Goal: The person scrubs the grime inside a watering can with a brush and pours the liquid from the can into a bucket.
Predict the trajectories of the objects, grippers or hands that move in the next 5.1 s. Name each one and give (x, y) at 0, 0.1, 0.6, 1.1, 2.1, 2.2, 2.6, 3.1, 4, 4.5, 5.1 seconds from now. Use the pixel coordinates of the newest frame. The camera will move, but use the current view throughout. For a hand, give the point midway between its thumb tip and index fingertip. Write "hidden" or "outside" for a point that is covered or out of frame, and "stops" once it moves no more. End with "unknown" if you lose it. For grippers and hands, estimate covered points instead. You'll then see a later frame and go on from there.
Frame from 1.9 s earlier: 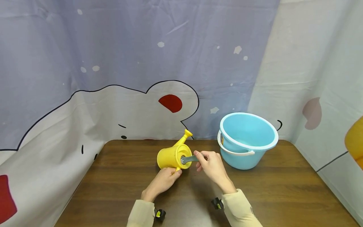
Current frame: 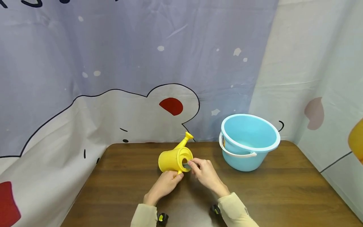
right hand: (188, 163) (188, 164) (195, 160) (188, 162) (193, 163) (191, 163) (191, 162) (196, 161) (193, 161) (197, 161) (190, 163)

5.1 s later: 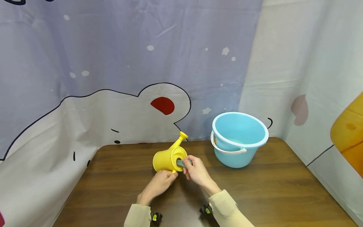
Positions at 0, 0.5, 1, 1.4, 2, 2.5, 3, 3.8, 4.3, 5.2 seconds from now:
right hand: (183, 161) (188, 159) (185, 159) (181, 163) (189, 165) (186, 167) stops

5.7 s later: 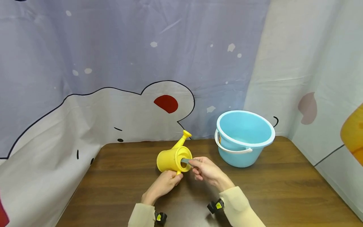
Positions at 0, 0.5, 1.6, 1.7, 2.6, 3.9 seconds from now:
gray-green brush: (185, 161) (189, 161) (192, 161) (192, 161) (197, 160) (203, 152)
right hand: (191, 164) (196, 163) (199, 162) (199, 163) (207, 162) (210, 157)

